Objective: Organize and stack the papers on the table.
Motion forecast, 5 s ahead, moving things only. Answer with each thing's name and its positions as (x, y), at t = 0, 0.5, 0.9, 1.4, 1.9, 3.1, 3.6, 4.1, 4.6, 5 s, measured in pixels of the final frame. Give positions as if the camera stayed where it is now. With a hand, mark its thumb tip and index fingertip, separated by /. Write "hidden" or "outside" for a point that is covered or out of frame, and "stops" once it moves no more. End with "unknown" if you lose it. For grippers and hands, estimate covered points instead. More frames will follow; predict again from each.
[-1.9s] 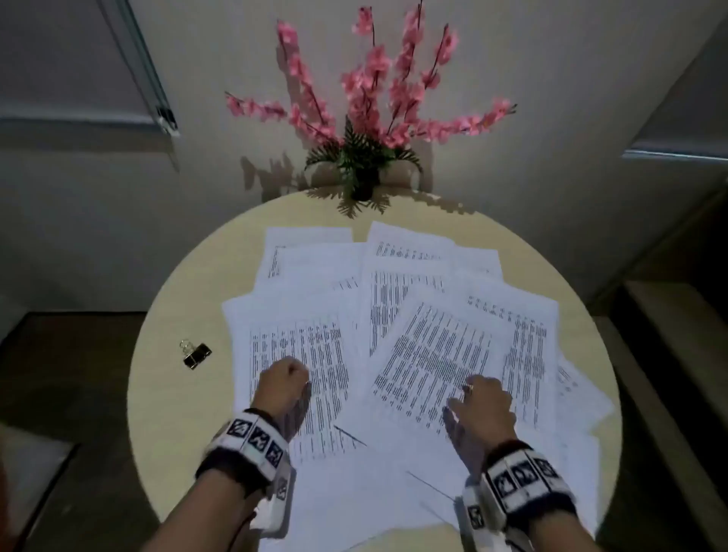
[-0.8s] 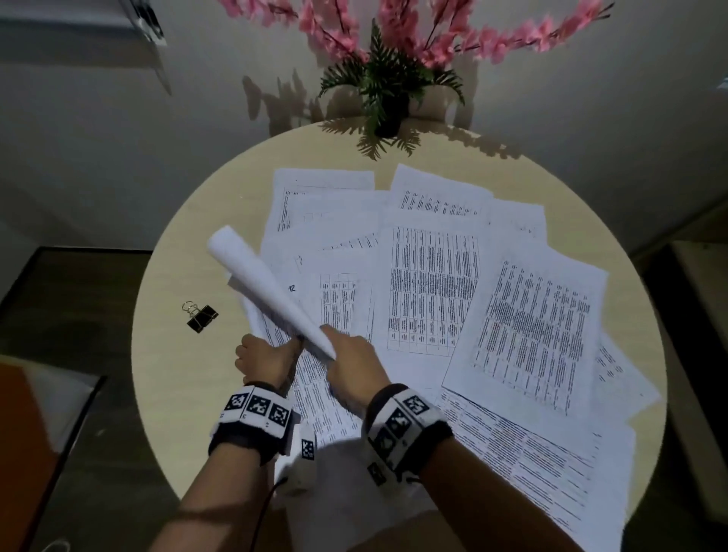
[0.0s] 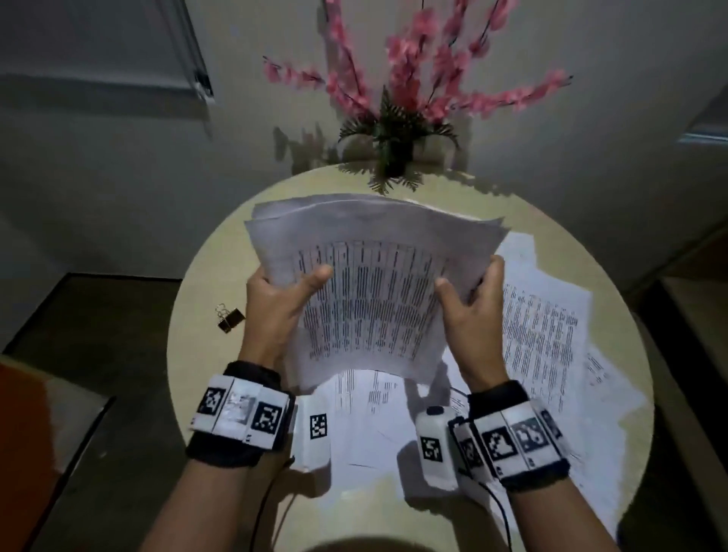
stack of printed papers: (370, 296) (268, 390) (273, 432) (259, 403) stops
bundle of printed sheets: (439, 291) (439, 291) (439, 291) (439, 291) (423, 323) (505, 326) (445, 369) (381, 351) (384, 335) (374, 331)
left hand: (337, 267)/(322, 255) (221, 326)/(217, 319) (226, 373)/(193, 355) (406, 342)/(380, 325) (369, 349)/(379, 354) (436, 418)/(405, 392) (374, 289)/(365, 274) (367, 332)/(320, 331) (355, 335)/(324, 324) (335, 356)/(324, 325)
right hand: (435, 275)/(455, 255) (340, 388)/(338, 368) (379, 380)/(379, 361) (507, 376)/(508, 355) (466, 333)/(498, 334) (560, 330)/(559, 335) (494, 364)/(494, 348) (402, 341)/(402, 335) (423, 306)/(422, 301) (401, 297)/(412, 287)

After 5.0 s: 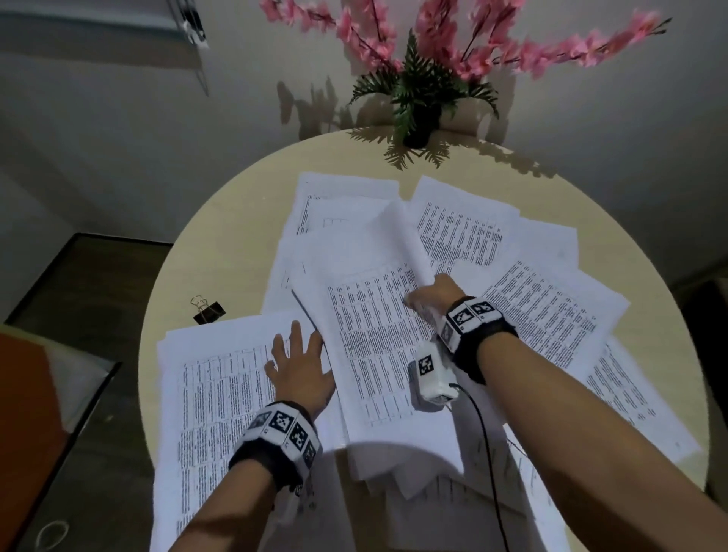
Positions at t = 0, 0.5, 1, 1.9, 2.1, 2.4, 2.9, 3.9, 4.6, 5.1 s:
bundle of printed sheets: (375, 341) (407, 285) (455, 138) (275, 371) (259, 452) (264, 466) hidden hidden hidden hidden
bundle of printed sheets: hidden hidden hidden (446, 267) (446, 267) (446, 267) (446, 267) (465, 286) (481, 320) (462, 351)
left hand: (328, 366)/(319, 328) (334, 274)/(346, 294) (357, 144)/(346, 122) (184, 274)/(182, 258) (169, 365)/(174, 358) (202, 387)/(161, 382) (344, 343)/(346, 339) (406, 286)/(395, 286) (435, 327)/(419, 322) (412, 332)/(398, 321)
right hand: (411, 301)/(425, 288) (460, 263)/(467, 255) (549, 168)/(602, 156) (368, 363)/(373, 366) (353, 430)/(355, 429) (324, 436)/(324, 438) (480, 406)/(516, 368) (510, 327)/(522, 330) (531, 339)/(527, 333) (577, 363)/(627, 361)

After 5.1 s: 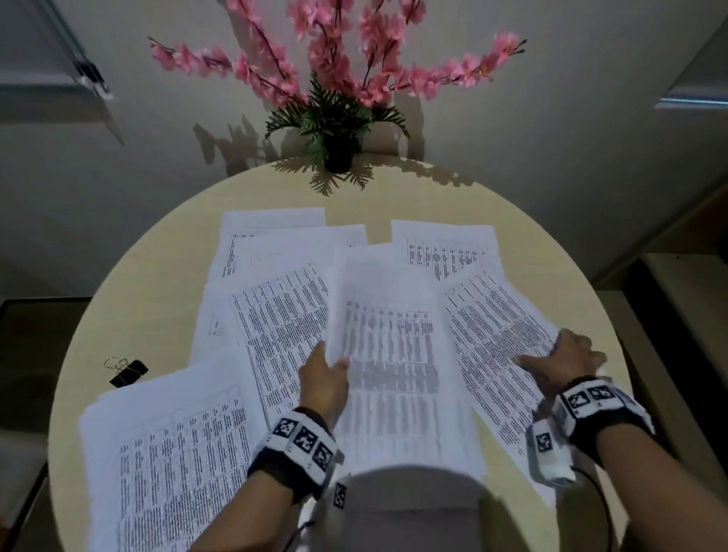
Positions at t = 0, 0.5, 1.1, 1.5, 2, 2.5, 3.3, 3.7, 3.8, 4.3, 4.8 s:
bundle of printed sheets: (392, 370) (357, 346) (409, 308) (432, 325) (456, 259) (552, 268) (457, 335) (428, 300) (357, 276) (197, 536) hidden
left hand: (343, 358)/(331, 349) (312, 325)/(310, 334) (358, 279)/(360, 287) (401, 305)/(391, 292) (407, 214)/(398, 207) (459, 285)/(467, 250) (401, 246)/(383, 214) (338, 234)/(339, 226) (253, 215)/(258, 201) (78, 472)/(82, 456) (143, 413)/(100, 398)
right hand: (508, 361)/(554, 351) (483, 336)/(540, 328) (483, 319)/(489, 330) (461, 320)/(460, 315) (513, 257)/(523, 243) (668, 284)/(679, 271) (568, 277)/(627, 259) (540, 297)/(547, 291) (469, 314)/(468, 322) (296, 483)/(288, 483) (298, 420)/(310, 417)

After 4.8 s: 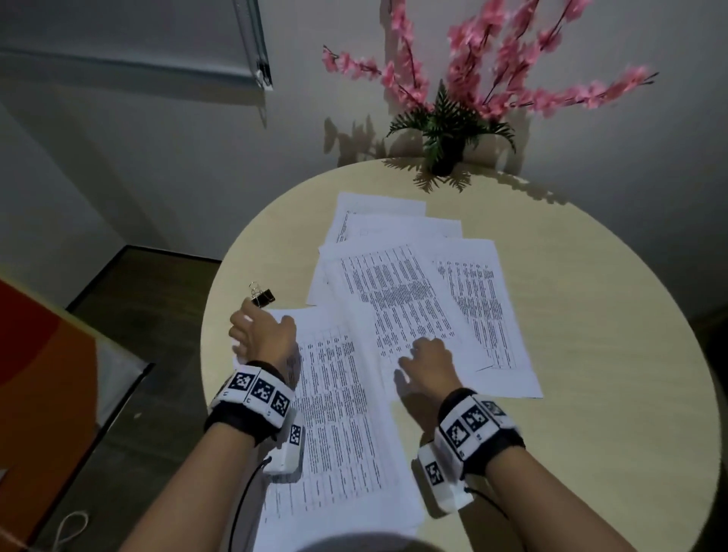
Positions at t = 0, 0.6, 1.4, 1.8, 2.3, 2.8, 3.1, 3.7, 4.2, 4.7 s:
stack of printed papers: (330, 421) (330, 421) (330, 421) (330, 421) (330, 421) (330, 421) (327, 439) (362, 332) (402, 312) (398, 270)
bundle of printed sheets: (400, 296) (406, 286) (446, 293) (518, 178) (511, 239) (372, 282) hidden hidden hidden hidden
left hand: (283, 323)/(251, 306) (367, 271)/(365, 266) (419, 276)/(406, 271) (462, 191)/(469, 182) (471, 208)/(452, 183) (299, 196)/(297, 181) (246, 343)/(249, 342) (299, 276)/(297, 252) (297, 182)/(283, 127) (312, 216)/(328, 207)
right hand: (398, 360)/(406, 362) (423, 299)/(453, 292) (463, 291)/(494, 301) (567, 238)/(567, 223) (572, 239)/(616, 204) (446, 280)/(443, 269) (389, 399)/(401, 398) (435, 315)/(437, 291) (479, 216)/(540, 144) (473, 253)/(473, 211)

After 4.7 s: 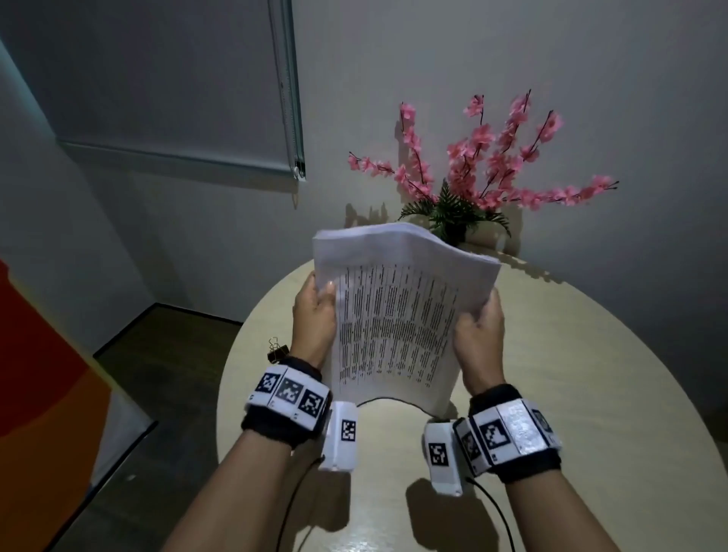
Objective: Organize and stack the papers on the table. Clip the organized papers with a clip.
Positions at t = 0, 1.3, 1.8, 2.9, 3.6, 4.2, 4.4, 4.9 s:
black binder clip: (278, 353) (278, 353) (278, 353) (282, 348) (354, 347) (375, 341) (377, 336) (381, 375)
stack of printed papers: (396, 319) (390, 324) (389, 430) (382, 453) stops
left hand: (332, 279)/(346, 272) (319, 293)/(333, 295) (333, 356)/(330, 362) (291, 348)/(275, 342) (363, 346)/(359, 344) (377, 340)/(371, 329) (380, 334)/(374, 324) (358, 373)/(340, 364)
right hand: (464, 315)/(462, 281) (450, 337)/(453, 311) (455, 405)/(448, 392) (368, 389)/(375, 357) (375, 330)/(376, 323) (380, 337)/(379, 342) (386, 334)/(385, 331) (386, 372)/(390, 372)

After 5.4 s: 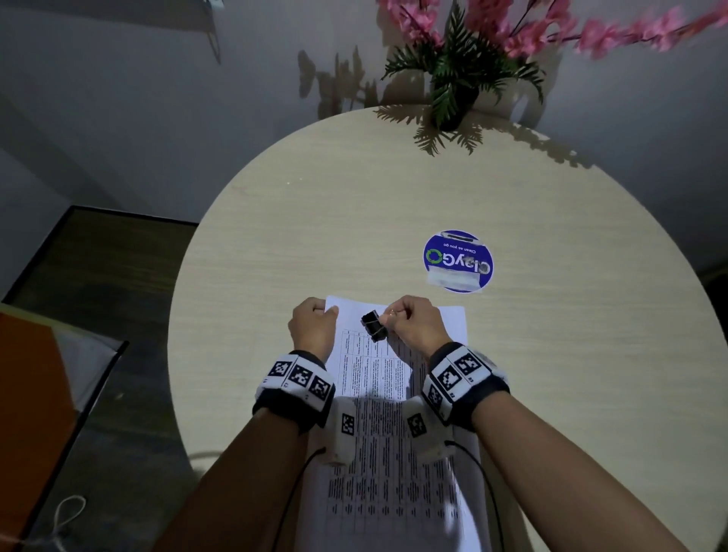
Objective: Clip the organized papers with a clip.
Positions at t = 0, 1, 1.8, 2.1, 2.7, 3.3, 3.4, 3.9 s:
black binder clip: (374, 326) (360, 304) (343, 301) (350, 304) (372, 290) (353, 163) (385, 146) (405, 117)
stack of printed papers: (392, 427) (392, 419) (393, 432) (390, 428) (397, 424) (416, 268) (430, 235) (436, 185)
left hand: (332, 305)/(332, 310) (331, 323)/(328, 304) (333, 320)/(330, 304) (335, 321)/(343, 307) (376, 322)/(381, 331) (371, 226)/(358, 231) (376, 247)/(375, 245) (385, 204)/(379, 196)
right hand: (383, 316)/(386, 318) (356, 293)/(359, 287) (349, 302)/(346, 310) (382, 313)/(381, 297) (422, 297)/(423, 297) (486, 268)/(475, 268) (494, 245)/(488, 246) (486, 203)/(489, 201)

